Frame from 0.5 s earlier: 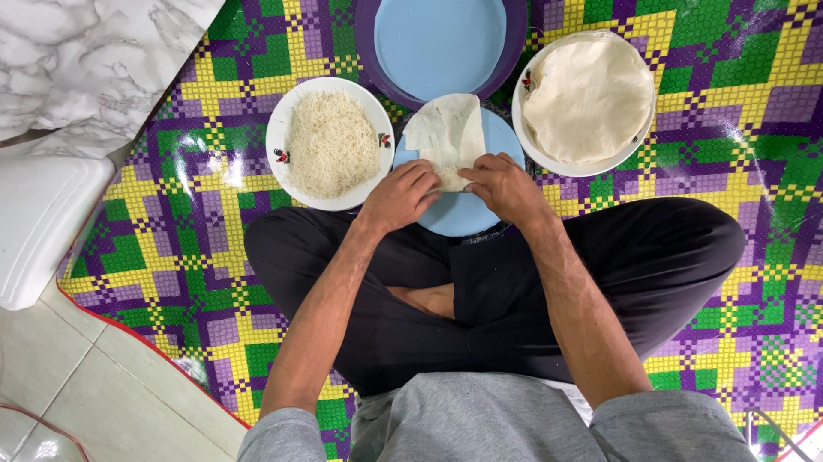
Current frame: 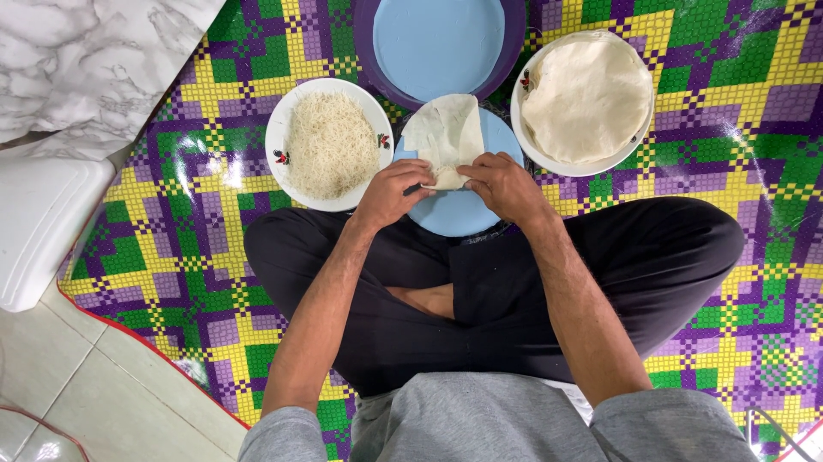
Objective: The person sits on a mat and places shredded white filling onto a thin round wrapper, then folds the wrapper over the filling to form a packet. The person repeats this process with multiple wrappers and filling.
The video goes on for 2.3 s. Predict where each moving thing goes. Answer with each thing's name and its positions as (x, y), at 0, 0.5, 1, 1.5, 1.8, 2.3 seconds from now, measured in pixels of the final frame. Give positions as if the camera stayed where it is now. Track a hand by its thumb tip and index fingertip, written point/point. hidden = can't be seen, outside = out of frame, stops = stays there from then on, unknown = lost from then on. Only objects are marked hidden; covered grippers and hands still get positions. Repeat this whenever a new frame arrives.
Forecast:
left hand: (435, 188)/(432, 182) (433, 178)/(431, 175) (430, 175)/(435, 165) (437, 178)/(439, 165) stops
right hand: (467, 182)/(454, 168) (466, 177)/(454, 167) (479, 180)/(468, 166) (489, 183)/(493, 166) (485, 184)/(496, 167) (484, 186)/(478, 175)

